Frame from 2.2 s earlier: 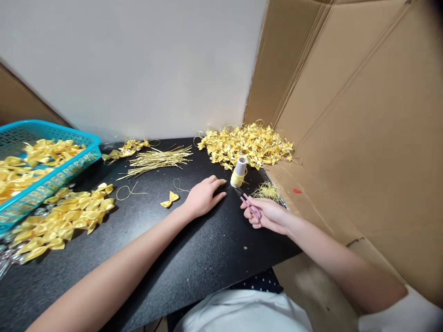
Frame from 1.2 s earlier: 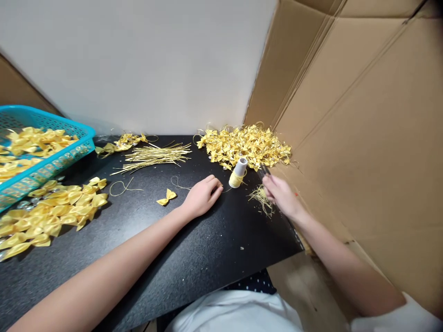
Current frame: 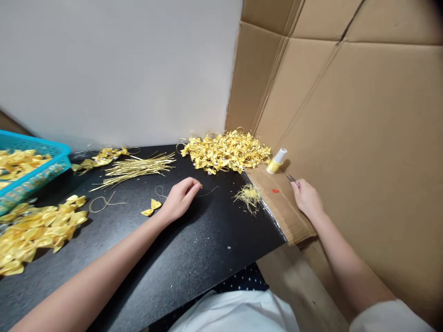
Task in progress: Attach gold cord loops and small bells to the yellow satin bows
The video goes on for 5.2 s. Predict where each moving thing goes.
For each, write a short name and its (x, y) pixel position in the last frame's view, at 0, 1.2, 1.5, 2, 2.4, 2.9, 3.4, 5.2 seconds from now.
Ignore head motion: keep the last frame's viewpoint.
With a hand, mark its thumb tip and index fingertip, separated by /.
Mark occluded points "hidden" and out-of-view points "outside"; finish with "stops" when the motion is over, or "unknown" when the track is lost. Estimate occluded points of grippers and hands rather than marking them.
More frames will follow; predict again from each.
pink thread snips: (297, 184) (290, 196) stops
long strand of yellow thread: (201, 191) (140, 181) (156, 166) (155, 172) (155, 177) (155, 179) (157, 179) (183, 184)
left hand: (200, 183)/(200, 189) (128, 139)/(129, 150) (124, 140)/(126, 149) (139, 147)/(140, 157) (149, 152)/(149, 162) (149, 153)/(150, 163) (152, 155)/(154, 164) unknown
right hand: (295, 182)/(296, 187) (151, 183)/(156, 190) (173, 159)/(178, 168) (166, 162)/(180, 165) (158, 174)/(165, 168) (158, 170)/(158, 167) (161, 168)/(158, 169) (189, 152)/(192, 155)

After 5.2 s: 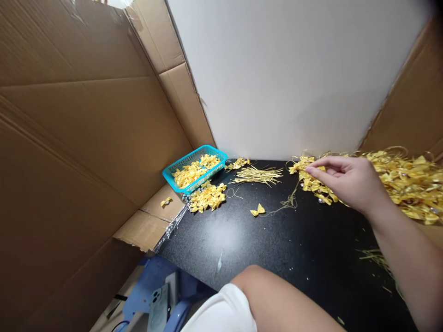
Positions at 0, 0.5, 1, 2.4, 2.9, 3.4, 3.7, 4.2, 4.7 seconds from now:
long strand of yellow thread: (291, 198) (289, 198) (323, 173) (302, 179) (307, 179) (305, 213) (284, 209) (289, 208) (297, 195)
right hand: (305, 169)/(307, 173) (305, 169)/(306, 172) (321, 162)/(320, 166) unknown

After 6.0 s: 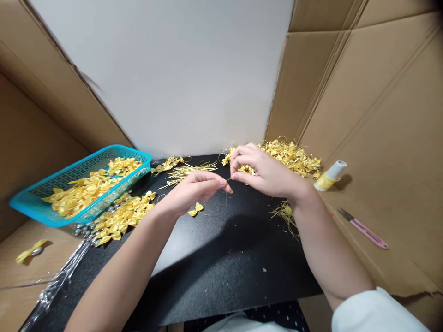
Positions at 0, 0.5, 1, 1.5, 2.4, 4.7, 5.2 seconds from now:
long strand of yellow thread: (228, 187) (224, 187) (215, 189) (215, 187) (210, 187) (240, 160) (261, 192)
left hand: (226, 181)/(229, 194) (216, 174)/(216, 186) (212, 173)/(212, 184) (211, 174)/(212, 184) (209, 174)/(209, 183) (150, 168)/(146, 174) (165, 159)/(160, 169)
right hand: (233, 175)/(235, 181) (239, 197)/(241, 200) (230, 208)/(226, 201) (217, 192)/(218, 195) (209, 204)/(202, 173) unknown

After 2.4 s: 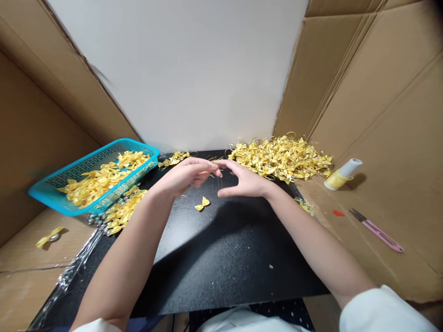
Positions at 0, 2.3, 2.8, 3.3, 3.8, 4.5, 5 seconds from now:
long strand of yellow thread: (218, 182) (247, 155) (269, 189) (242, 208) (226, 195) (240, 192) (240, 190)
left hand: (217, 169)/(217, 178) (158, 162)/(154, 168) (172, 153)/(168, 163) (174, 134)/(169, 149) (167, 136)/(164, 150) (231, 192)/(232, 192) (232, 193)/(225, 197)

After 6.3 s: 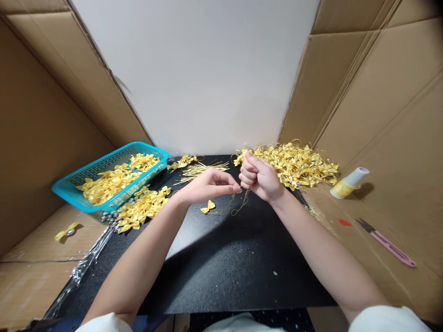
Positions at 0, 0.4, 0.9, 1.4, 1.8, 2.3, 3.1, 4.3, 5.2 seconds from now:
long strand of yellow thread: (244, 200) (244, 200) (244, 193) (246, 186) (249, 181) (266, 192) (251, 195) (248, 199) (229, 209)
left hand: (239, 191)/(240, 194) (238, 187)/(237, 192) (227, 189)/(230, 193) (221, 194)/(223, 197) (215, 193)/(216, 196) (211, 190)/(213, 192) (248, 182)/(246, 187) (196, 175)/(194, 176) (202, 187)/(190, 199)
right hand: (245, 146)/(257, 172) (246, 144)/(256, 172) (251, 141)/(261, 168) (269, 129)/(278, 159) (282, 125)/(292, 152) (293, 120)/(302, 148) (267, 130)/(275, 161) (258, 143)/(274, 165) (247, 196)/(246, 190)

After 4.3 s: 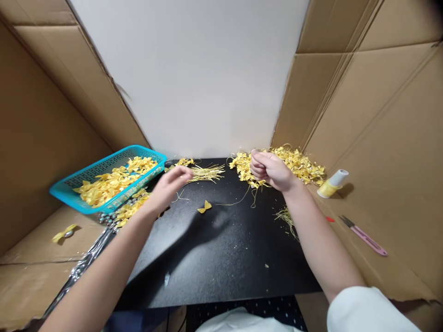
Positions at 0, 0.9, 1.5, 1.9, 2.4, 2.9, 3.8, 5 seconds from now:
long strand of yellow thread: (242, 197) (225, 207) (221, 211) (225, 212) (228, 213) (230, 210) (234, 215) (229, 212)
left hand: (195, 176)/(192, 178) (200, 188)/(189, 199) (214, 208)/(204, 220) (220, 213)/(207, 224) (221, 211)/(205, 224) (217, 209)/(206, 221) (233, 223)/(232, 222) (223, 216)/(217, 223)
right hand: (250, 148)/(265, 167) (241, 196)/(241, 191) (224, 211)/(226, 216) (226, 208)/(245, 218) (228, 208)/(250, 218) (231, 204)/(252, 214) (228, 207)/(248, 218) (226, 208)/(249, 216)

